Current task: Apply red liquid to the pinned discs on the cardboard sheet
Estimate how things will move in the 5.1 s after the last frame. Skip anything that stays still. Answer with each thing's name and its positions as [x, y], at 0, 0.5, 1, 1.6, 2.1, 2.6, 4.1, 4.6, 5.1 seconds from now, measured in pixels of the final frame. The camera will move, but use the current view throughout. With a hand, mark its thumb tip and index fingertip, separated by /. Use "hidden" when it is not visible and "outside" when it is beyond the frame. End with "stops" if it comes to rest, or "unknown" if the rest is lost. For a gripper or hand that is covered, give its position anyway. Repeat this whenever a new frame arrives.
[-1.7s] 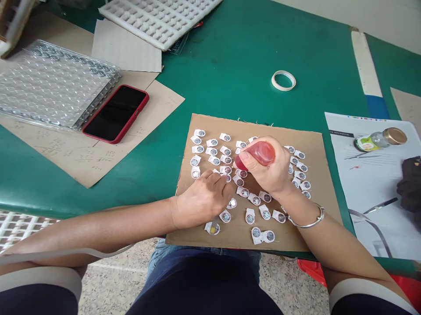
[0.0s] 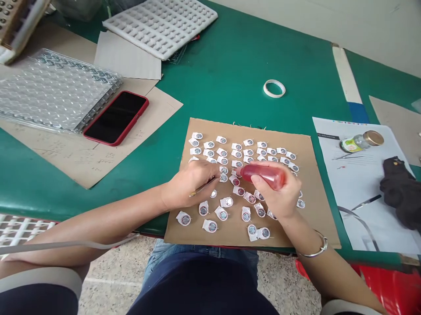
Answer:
red liquid squeeze bottle: [262, 175] [259, 176] [258, 178] [259, 178] [259, 178] [257, 178] [315, 144] [296, 144] [291, 147]
thin metal tool with yellow end: [205, 186] [205, 185] [206, 185] [205, 183] [205, 182] [204, 177] [202, 187] [202, 191] [202, 194]
left hand: [217, 179]/[218, 182] [217, 180]/[218, 182] [216, 180]/[217, 183] [215, 179]/[216, 183] [215, 178]/[217, 183] [214, 175]/[216, 179] [217, 184]/[219, 187] [213, 188]/[219, 190] [214, 187]/[216, 189]
right hand: [252, 178]/[259, 166] [249, 176]/[254, 165] [248, 179]/[254, 167] [249, 180]/[255, 169] [250, 179]/[255, 168] [248, 179]/[252, 168] [314, 142]/[300, 138] [305, 135]/[284, 140] [295, 142]/[285, 139]

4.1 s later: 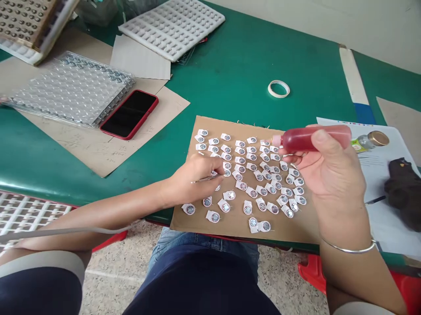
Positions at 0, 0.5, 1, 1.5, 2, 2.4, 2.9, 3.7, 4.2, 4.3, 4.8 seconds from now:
red liquid squeeze bottle: [312, 138] [295, 139] [290, 141] [247, 155] [243, 158] [244, 158] [245, 156] [247, 154] [248, 156] [247, 158] [282, 170]
thin metal tool with yellow end: [207, 179] [206, 184] [205, 186] [214, 221] [215, 223] [215, 223] [215, 222] [213, 221] [214, 221] [215, 220] [211, 178]
left hand: [220, 176]/[222, 179] [217, 181]/[221, 182] [217, 180]/[219, 181] [223, 189]/[221, 196] [225, 190]/[221, 197] [225, 190]/[221, 196] [224, 189]/[220, 197] [222, 189]/[219, 197] [221, 190]/[220, 197] [222, 190]/[220, 196] [219, 177]/[220, 182]
right hand: [311, 135]/[299, 133] [303, 130]/[284, 135] [294, 136]/[285, 134] [234, 157]/[240, 151] [230, 160]/[237, 153] [231, 159]/[237, 152] [232, 158]/[237, 151] [235, 154]/[241, 149] [234, 158]/[242, 151] [233, 160]/[241, 152] [265, 170]/[279, 155]

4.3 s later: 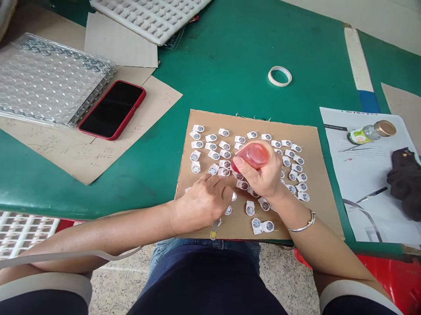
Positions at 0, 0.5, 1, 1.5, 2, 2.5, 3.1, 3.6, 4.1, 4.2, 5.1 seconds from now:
red liquid squeeze bottle: [250, 157] [291, 172] [265, 183] [263, 182] [262, 185] [262, 185] [263, 186] [261, 186] stops
thin metal tool with yellow end: [216, 227] [209, 181] [204, 186] [204, 187] [205, 187] [203, 183] [204, 183] [203, 183] [202, 176] stops
left hand: [222, 193]/[221, 199] [218, 180]/[220, 185] [217, 181]/[217, 186] [218, 181]/[215, 187] [216, 181]/[216, 186] [216, 180]/[217, 185] [215, 179]/[216, 185] [215, 179]/[215, 185] [215, 176]/[217, 179] stops
right hand: [234, 160]/[242, 151] [271, 172]/[287, 155] [256, 181]/[264, 172] [252, 181]/[261, 171] [250, 185]/[260, 174] [252, 184]/[261, 175] [253, 185]/[261, 175] [252, 185]/[259, 175] [250, 186]/[259, 176] [250, 186]/[258, 176] [247, 188]/[256, 176]

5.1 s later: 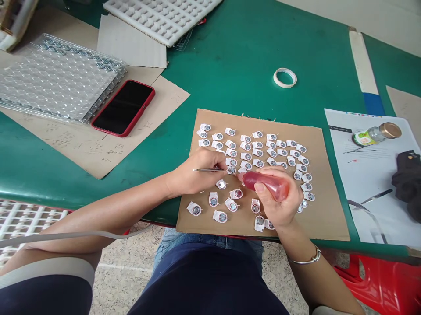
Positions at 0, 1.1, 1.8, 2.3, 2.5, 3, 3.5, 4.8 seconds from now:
red liquid squeeze bottle: [266, 184] outside [413, 101] [301, 122] [302, 123] [298, 124] [258, 139] [252, 143]
thin metal tool with yellow end: [209, 170] [163, 139] [179, 148] [205, 168] [208, 171] [210, 170] [217, 204] [218, 207]
cardboard sheet with pinned discs: [261, 175] [268, 183] [270, 183] [267, 178] stops
left hand: [220, 172]/[224, 175] [194, 139]/[186, 140] [212, 152]/[203, 151] [222, 164]/[224, 165] [220, 166]/[224, 168] [221, 165]/[223, 168] [227, 176]/[223, 182] [229, 176]/[225, 182]
right hand: [254, 185]/[263, 173] outside/[404, 130] outside/[385, 96] [298, 111]/[287, 119] [301, 112]/[288, 118] [294, 116]/[285, 120] [242, 142]/[245, 139] [238, 143]/[240, 143]

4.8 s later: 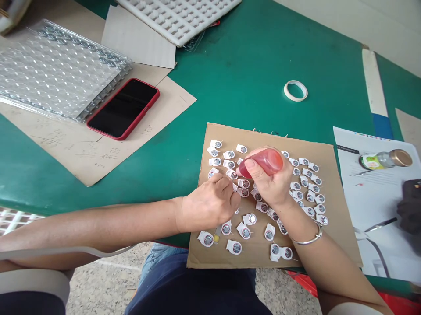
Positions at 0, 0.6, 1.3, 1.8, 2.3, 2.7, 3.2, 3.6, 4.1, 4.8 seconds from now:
red liquid squeeze bottle: [262, 164] [264, 162] [267, 160] [266, 164] [307, 158] [290, 189] [280, 189] [278, 188] [278, 190] [275, 190]
thin metal tool with yellow end: [219, 230] [219, 229] [218, 227] [218, 225] [214, 189] [213, 185] stops
left hand: [232, 196]/[227, 201] [232, 195]/[227, 202] [230, 195]/[226, 200] [231, 195]/[225, 201] [228, 184]/[229, 189] stops
right hand: [246, 162]/[248, 161] [247, 160]/[250, 161] [250, 158]/[254, 160] [247, 164]/[255, 162] [278, 158]/[286, 147] [274, 190]/[287, 178] [265, 187]/[274, 178] [264, 186]/[273, 177] [264, 188]/[272, 179] [263, 188]/[270, 180]

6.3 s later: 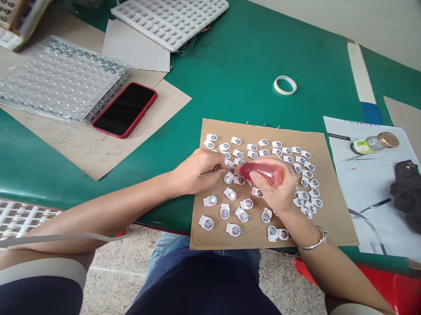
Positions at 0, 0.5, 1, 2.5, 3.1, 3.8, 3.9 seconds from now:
red liquid squeeze bottle: [262, 173] [324, 149] [304, 102] [247, 138] stops
thin metal tool with yellow end: [210, 172] [197, 150] [205, 168] [215, 198] stops
left hand: [220, 170]/[221, 174] [218, 155]/[217, 155] [219, 162]/[219, 164] [225, 169]/[220, 177] stops
right hand: [251, 174]/[257, 163] [338, 138]/[310, 140] [305, 89]/[293, 92] [232, 137]/[240, 135] [231, 138]/[239, 135] [233, 135]/[242, 133] [233, 135]/[242, 133]

